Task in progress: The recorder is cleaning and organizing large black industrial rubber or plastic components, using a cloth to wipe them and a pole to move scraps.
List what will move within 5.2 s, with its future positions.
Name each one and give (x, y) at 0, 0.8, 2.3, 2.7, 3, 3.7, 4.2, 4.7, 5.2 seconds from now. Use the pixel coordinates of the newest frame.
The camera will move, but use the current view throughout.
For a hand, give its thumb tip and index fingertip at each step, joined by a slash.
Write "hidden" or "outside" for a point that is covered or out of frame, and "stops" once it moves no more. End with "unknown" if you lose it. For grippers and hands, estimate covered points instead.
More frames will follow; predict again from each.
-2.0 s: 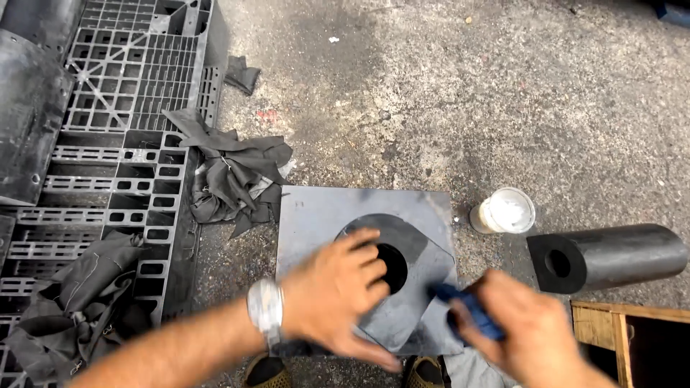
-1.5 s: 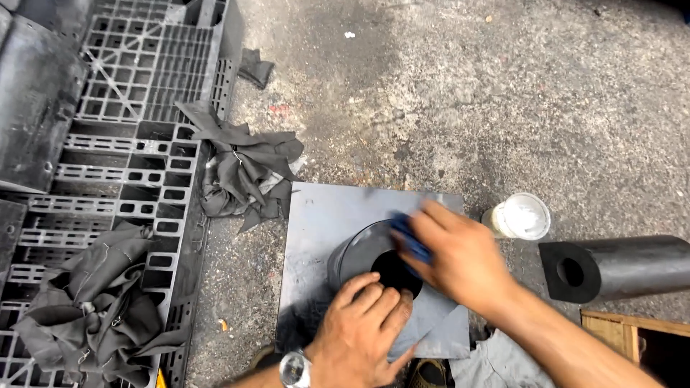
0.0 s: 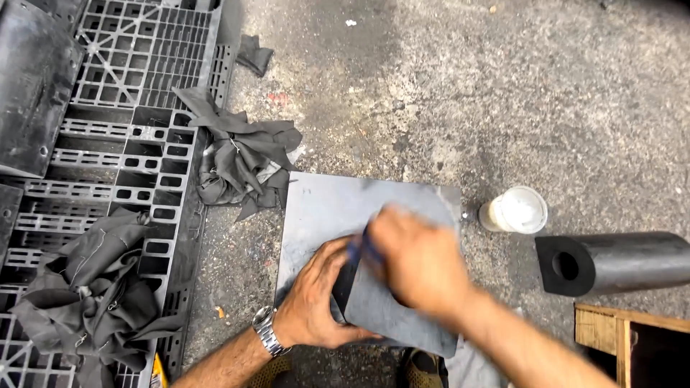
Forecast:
black D-shaped rubber block: (388, 293) (408, 280) (439, 289) (435, 294) (430, 298) (419, 295) (420, 281) (424, 288) (427, 302)
blue cloth: (363, 250) (331, 299) (515, 345) (516, 315) (442, 248) (371, 264) (366, 276) (388, 342) (383, 279)
left hand: (372, 339)/(354, 248) (368, 329)/(349, 244) (369, 250)/(362, 247) (424, 300)/(406, 244) (413, 299)/(402, 244) (405, 302)/(378, 218) (407, 354)/(374, 236) (397, 365)/(380, 240) (399, 368)/(380, 247)
right hand: (371, 252)/(383, 236) (341, 294)/(345, 271) (509, 321)/(485, 306) (522, 308)/(520, 271) (431, 255)/(456, 240) (380, 270)/(397, 247) (372, 283)/(389, 265) (391, 362)/(394, 320) (384, 297)/(397, 269)

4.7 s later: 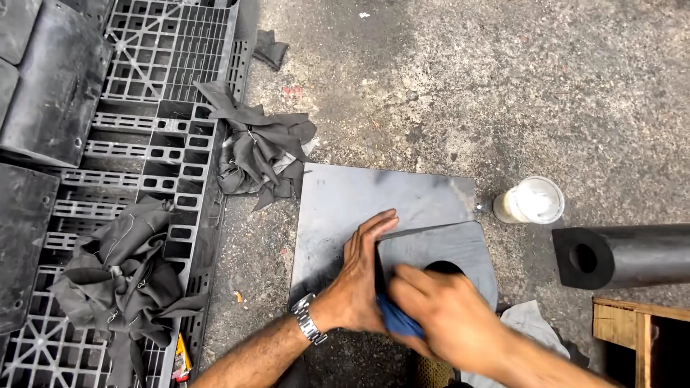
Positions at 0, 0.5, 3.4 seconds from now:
black D-shaped rubber block: (434, 269) (438, 284) outside
blue cloth: (398, 319) (395, 261) outside
right hand: (401, 338)/(403, 298) (395, 278)/(408, 250) outside

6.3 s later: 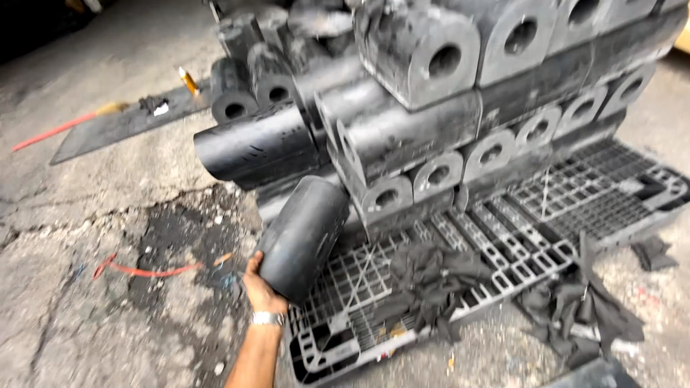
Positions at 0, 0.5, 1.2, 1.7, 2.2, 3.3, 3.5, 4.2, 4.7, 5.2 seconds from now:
black D-shaped rubber block: (304, 237) (303, 237) outside outside outside outside outside outside outside outside
bundle of dark grey rags: (431, 286) (431, 286) (431, 286) (431, 286) (445, 298) outside outside outside outside outside
left hand: (260, 251)/(268, 247) (258, 241)/(256, 247) outside outside (458, 295)/(451, 281) outside outside outside outside outside

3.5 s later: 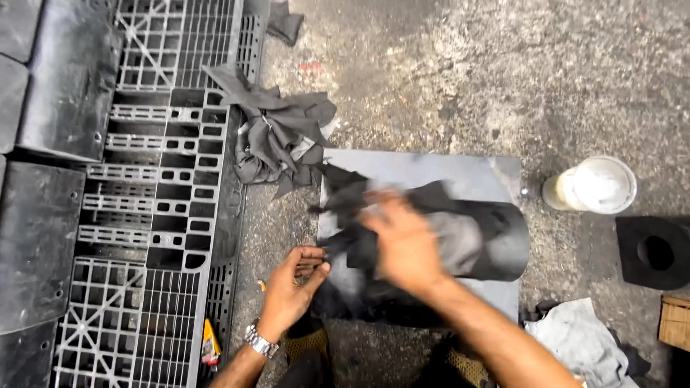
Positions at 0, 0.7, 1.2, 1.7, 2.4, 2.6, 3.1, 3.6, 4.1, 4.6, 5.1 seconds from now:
black D-shaped rubber block: (437, 241) (416, 250) (405, 252) (432, 216) (391, 240) (402, 205) (391, 231) (352, 199) (410, 207) (415, 208) (418, 207)
bundle of dark grey rags: (399, 232) (439, 201) (430, 233) (374, 230) (446, 193) (390, 218) (511, 188) (469, 257) (581, 220) (431, 225) (449, 178)
left hand: (326, 269)/(319, 254) (362, 275)/(339, 244) (341, 231)/(341, 240) (313, 216)/(335, 213) (313, 237)/(330, 230) (322, 247)/(336, 239) (312, 239)/(333, 234) (364, 235)/(325, 202) (438, 311)/(381, 215) (385, 292)/(339, 204) (432, 305)/(317, 220)
right hand: (396, 237)/(376, 209) (409, 195)/(422, 189) (431, 247)/(430, 224) (395, 272)/(377, 240) (436, 218)/(450, 195) (369, 281)/(374, 256) (491, 203)/(519, 199) (475, 253)/(474, 245) (554, 239)/(563, 218) (403, 307)/(396, 273) (445, 214)/(475, 183)

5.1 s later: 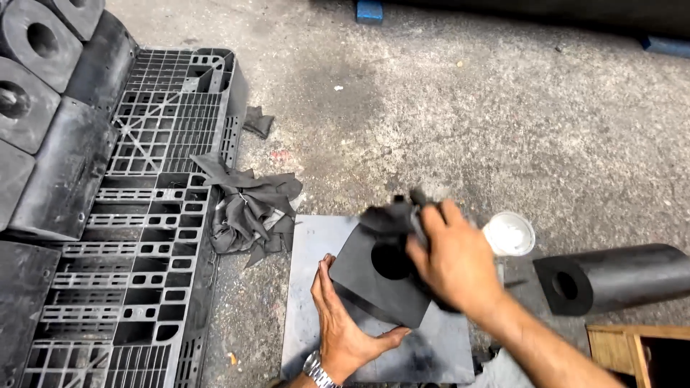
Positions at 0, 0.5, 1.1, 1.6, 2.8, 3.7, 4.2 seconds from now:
black D-shaped rubber block: (386, 275) (390, 257) (341, 223) (424, 295) (399, 253) (397, 257) (396, 259)
bundle of dark grey rags: (408, 226) (451, 358) (390, 330) (453, 350) (459, 293) (454, 280) (469, 290)
left hand: (407, 328)/(318, 259) (422, 331)/(394, 263) (318, 211)/(296, 200) (354, 251)/(363, 253) (381, 310)/(352, 214) (390, 316)/(348, 219) (389, 317)/(340, 223)
right hand: (408, 248)/(424, 226) (447, 344)/(445, 326) (408, 304)/(387, 285) (489, 360)/(478, 330) (459, 312)/(464, 274) (422, 255)/(436, 228) (435, 337)/(418, 303)

